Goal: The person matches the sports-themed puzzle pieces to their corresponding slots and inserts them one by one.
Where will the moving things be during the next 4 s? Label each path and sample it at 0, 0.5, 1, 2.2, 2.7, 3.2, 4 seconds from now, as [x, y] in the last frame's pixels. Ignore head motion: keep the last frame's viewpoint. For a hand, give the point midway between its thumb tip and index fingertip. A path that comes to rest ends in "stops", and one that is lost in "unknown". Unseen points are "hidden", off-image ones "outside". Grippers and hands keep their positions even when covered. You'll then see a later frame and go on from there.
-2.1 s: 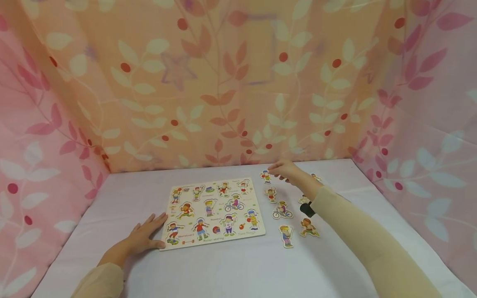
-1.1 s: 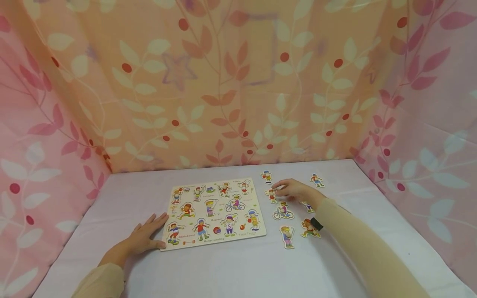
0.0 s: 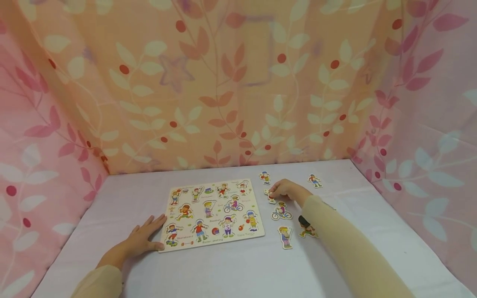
puzzle piece of a child in red sportswear: [270, 197] [265, 192] [256, 193] [243, 189] stops
right hand: [270, 196] [264, 192] [255, 190] [243, 190] [241, 189] [255, 180] [284, 178]

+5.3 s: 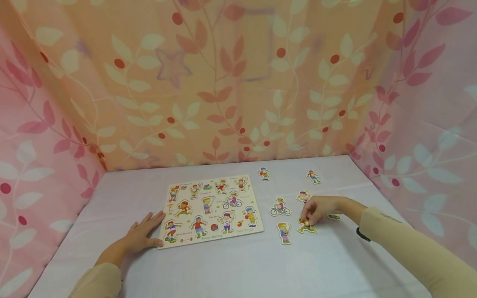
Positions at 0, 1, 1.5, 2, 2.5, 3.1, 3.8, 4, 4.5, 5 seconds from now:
running child puzzle piece: [306, 225] [302, 217] [287, 210] [270, 208] [255, 206] [237, 204] [225, 205] [222, 206] [209, 205] [201, 205]
right hand: [305, 225] [303, 219] [289, 212] [270, 209] [256, 207] [237, 206] [224, 206] [220, 206] [209, 207] [199, 206]

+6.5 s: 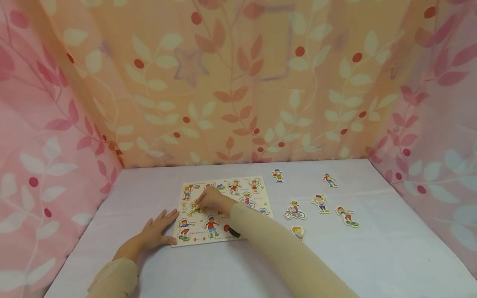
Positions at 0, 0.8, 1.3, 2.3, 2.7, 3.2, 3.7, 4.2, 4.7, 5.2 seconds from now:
puzzle piece of a yellow-capped child in purple: [298, 233] [298, 233] [298, 233] [298, 233] [298, 233] [298, 233] [303, 240] [301, 234] [290, 223] [276, 217]
right hand: [195, 206] [231, 191] [254, 186] [294, 191] [296, 215] [300, 236] [299, 239] [298, 233] [287, 223] [273, 217]

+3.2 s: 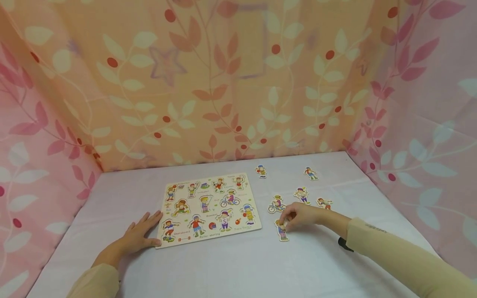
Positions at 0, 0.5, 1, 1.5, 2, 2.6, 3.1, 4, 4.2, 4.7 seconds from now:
puzzle piece of a yellow-capped child in purple: [282, 231] [282, 231] [280, 226] [271, 216] [257, 211] [239, 206] [230, 204] [213, 203] [209, 203] [205, 204]
right hand: [283, 229] [282, 231] [281, 226] [271, 216] [256, 212] [238, 208] [229, 205] [212, 204] [208, 204] [204, 205]

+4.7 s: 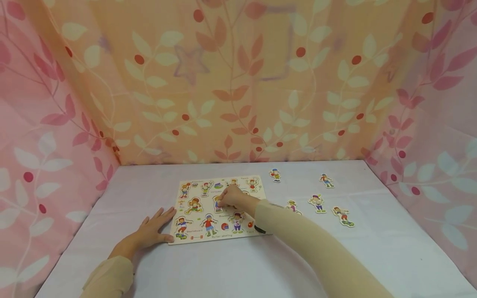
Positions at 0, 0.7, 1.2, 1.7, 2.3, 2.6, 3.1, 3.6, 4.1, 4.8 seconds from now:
cyclist puzzle piece: [293, 208] [293, 208] [293, 208] [293, 208] [293, 208] [293, 208] [293, 208] [294, 212] [293, 211] [280, 203]
right hand: [217, 205] [219, 201] [241, 193] [263, 190] [287, 196] [291, 200] [290, 210] [291, 214] [290, 211] [277, 204]

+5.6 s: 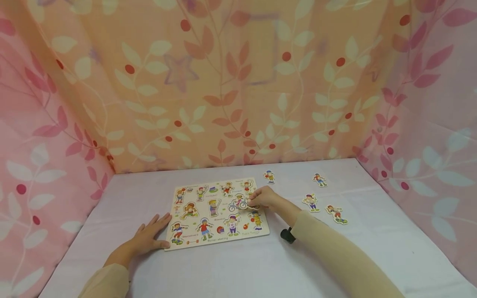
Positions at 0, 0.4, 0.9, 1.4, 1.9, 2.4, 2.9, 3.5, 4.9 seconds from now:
right hand: [247, 204] [242, 204] [237, 205] [236, 206] [245, 202] [266, 195] [290, 197] [319, 200] [335, 213]

